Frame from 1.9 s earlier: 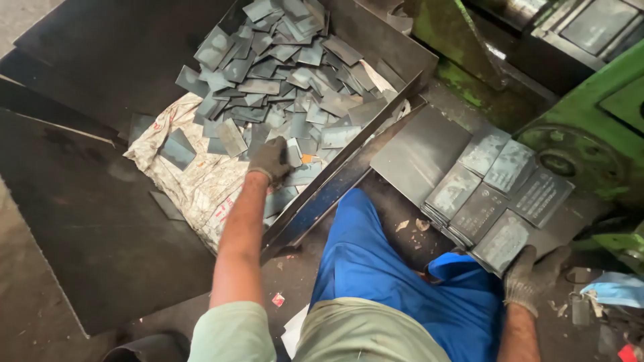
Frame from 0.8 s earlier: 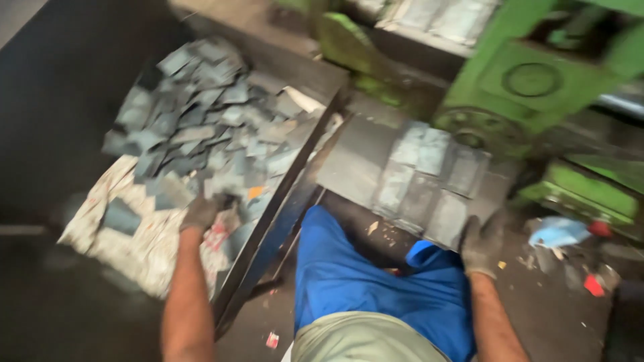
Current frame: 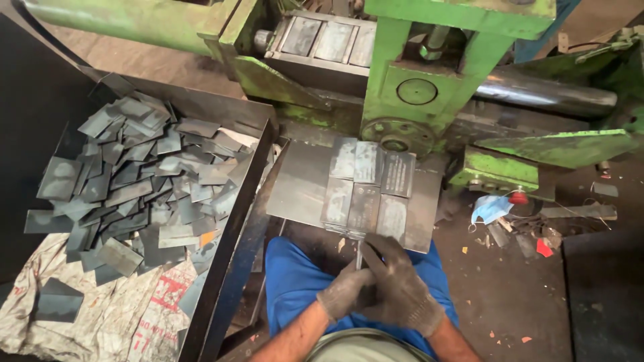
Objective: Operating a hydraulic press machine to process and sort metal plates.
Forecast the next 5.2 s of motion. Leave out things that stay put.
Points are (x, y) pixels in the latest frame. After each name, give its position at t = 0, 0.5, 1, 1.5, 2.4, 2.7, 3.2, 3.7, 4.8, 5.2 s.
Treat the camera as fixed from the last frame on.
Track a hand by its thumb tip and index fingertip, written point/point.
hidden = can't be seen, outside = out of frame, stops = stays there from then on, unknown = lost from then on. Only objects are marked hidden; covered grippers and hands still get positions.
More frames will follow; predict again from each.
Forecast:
small bunch of blank metal plates: (359, 256) (441, 205) (432, 206) (432, 205) (419, 212) (423, 211) (420, 211) (419, 206) stops
blue-grey stamped metal plate: (300, 36) (300, 36) (311, 22) (287, 14) (344, 200) (351, 193) stops
light grey stamped metal plate: (333, 41) (333, 41) (333, 41) (333, 41) (333, 41) (333, 41) (339, 41) (315, 92) (371, 208) (372, 207)
left hand: (380, 274)/(386, 254) (316, 126)/(319, 117) (307, 35)/(289, 29) (261, 28)/(262, 21) (331, 208)/(324, 193) (327, 138)/(317, 116) (345, 45)/(330, 28) (301, 108)/(292, 81) (370, 237)/(368, 190) (373, 231)/(368, 197)
right hand: (355, 308)/(362, 245) (432, 203)/(444, 189) (422, 212)/(439, 188) (417, 211)/(437, 188) (404, 220)/(426, 189) (407, 221)/(428, 190) (407, 219)/(429, 194) (405, 217)/(425, 188) (406, 212)/(428, 181) (406, 212)/(427, 181)

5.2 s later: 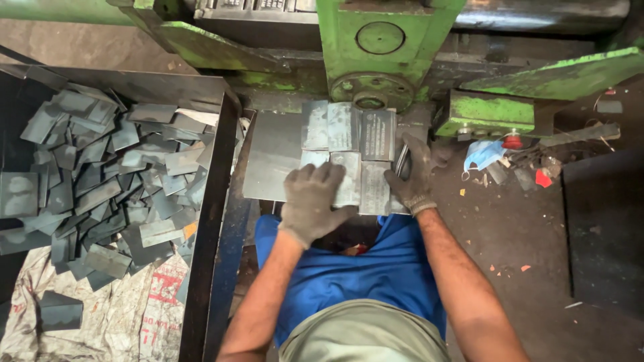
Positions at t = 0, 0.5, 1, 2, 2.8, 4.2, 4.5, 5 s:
small bunch of blank metal plates: (402, 161) (401, 159) (403, 156) (408, 155) (412, 159) (413, 155) (413, 154) (428, 146)
grey stamped metal plate: outside outside outside (362, 171) (378, 188) (351, 178) (348, 168) (340, 181)
left hand: (349, 206)/(338, 169) (324, 185)/(289, 161) outside (348, 184)/(344, 173) (391, 225)/(384, 158) (374, 224)/(361, 167) (391, 220)/(385, 176) (255, 160)/(221, 131)
right hand: (387, 172)/(406, 135) (386, 171)/(403, 135) (389, 168)/(406, 133) (391, 169)/(412, 135) (395, 172)/(416, 137) (399, 166)/(416, 131) (396, 165)/(416, 132) (414, 152)/(436, 127)

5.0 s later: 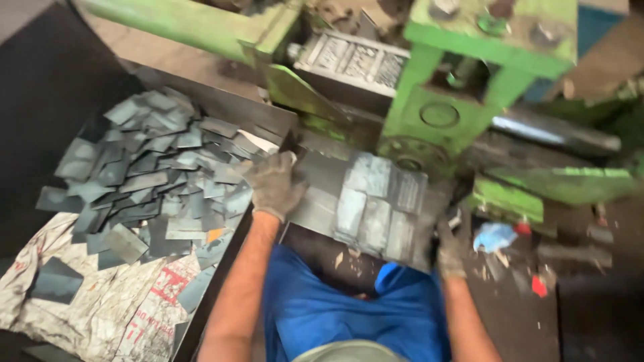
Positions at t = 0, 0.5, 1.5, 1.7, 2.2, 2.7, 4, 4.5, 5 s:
small bunch of blank metal plates: (453, 218) (361, 170) (324, 37) hidden hidden hidden hidden hidden hidden
pale grey metal plate: hidden hidden hidden hidden (357, 62) (366, 68) (358, 59) (362, 55) (341, 65)
left hand: (309, 185)/(290, 153) (277, 169)/(263, 155) (277, 171)/(262, 162) (278, 165)/(264, 159) (282, 164)/(266, 160) (284, 166)/(269, 162) (281, 165)/(265, 159) (294, 138)/(281, 120) (362, 77)/(359, 55)
right hand: (440, 220)/(461, 205) (352, 199)/(367, 137) (311, 74)/(319, 23) (339, 75)/(342, 25) (362, 94)/(351, 49) (381, 75)/(372, 30) (345, 74)/(370, 54) (337, 65)/(364, 55) (356, 64)/(380, 55)

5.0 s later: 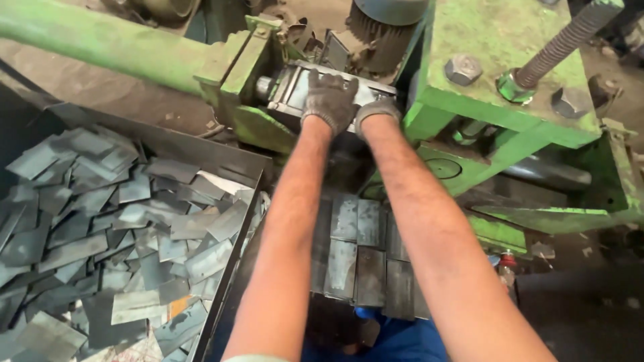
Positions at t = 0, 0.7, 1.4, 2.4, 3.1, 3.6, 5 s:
pale grey metal plate: (334, 93) (350, 79) (356, 85) (385, 101) stops
dark grey metal plate: (370, 101) (385, 85) (391, 92) (424, 101) (424, 101) (424, 101) hidden
left hand: (357, 105)/(352, 79) (346, 106)/(341, 88) (347, 106)/(346, 98) (330, 92)/(314, 77) (294, 242)/(278, 211) (250, 277)/(216, 266) (179, 349)/(155, 346)
right hand: (352, 92)/(376, 81) (372, 87)/(373, 91) (364, 114)/(370, 108) (369, 113)/(376, 102) (357, 211)/(364, 172) (484, 235)/(491, 227) (407, 269)/(433, 258)

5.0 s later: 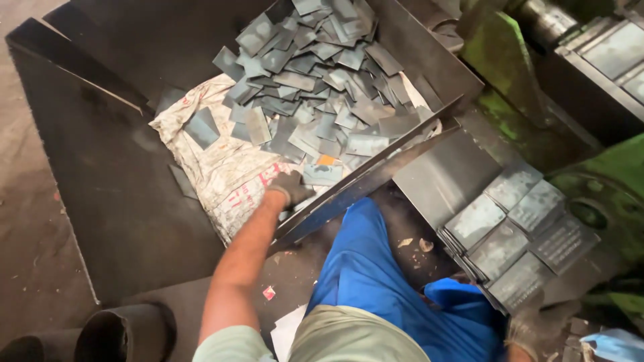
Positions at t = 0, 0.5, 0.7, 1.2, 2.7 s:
small bunch of blue-grey metal plates: hidden hidden hidden (300, 187) (290, 152)
left hand: (311, 193)/(298, 182) (318, 195)/(304, 191) (318, 194)/(308, 189) (303, 186)/(300, 176) (301, 162)/(295, 124)
right hand: (531, 285)/(571, 304) (544, 295)/(584, 309) (557, 300)/(603, 316) (557, 300)/(599, 311) (543, 282)/(588, 300)

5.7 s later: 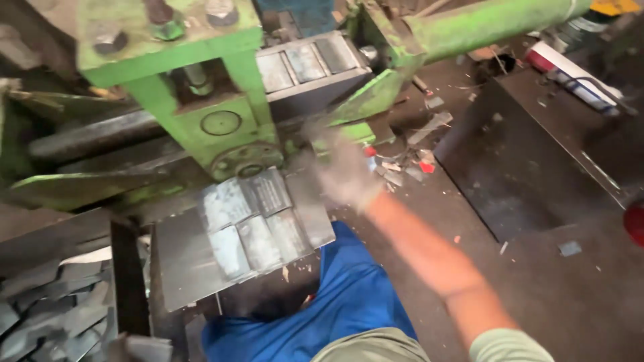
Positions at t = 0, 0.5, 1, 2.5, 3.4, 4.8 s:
pale grey metal plate: (305, 62) (305, 62) (305, 62) (295, 69) (227, 211) (221, 214)
dark grey metal plate: (337, 53) (325, 55) (328, 92) (250, 200) stops
small bunch of blue-grey metal plates: hidden hidden outside outside outside (190, 235)
right hand: (305, 156)/(310, 128) (329, 69)/(334, 52) (351, 104)/(345, 107) (287, 81)/(311, 84) (238, 220)/(237, 207) (232, 238)/(230, 217)

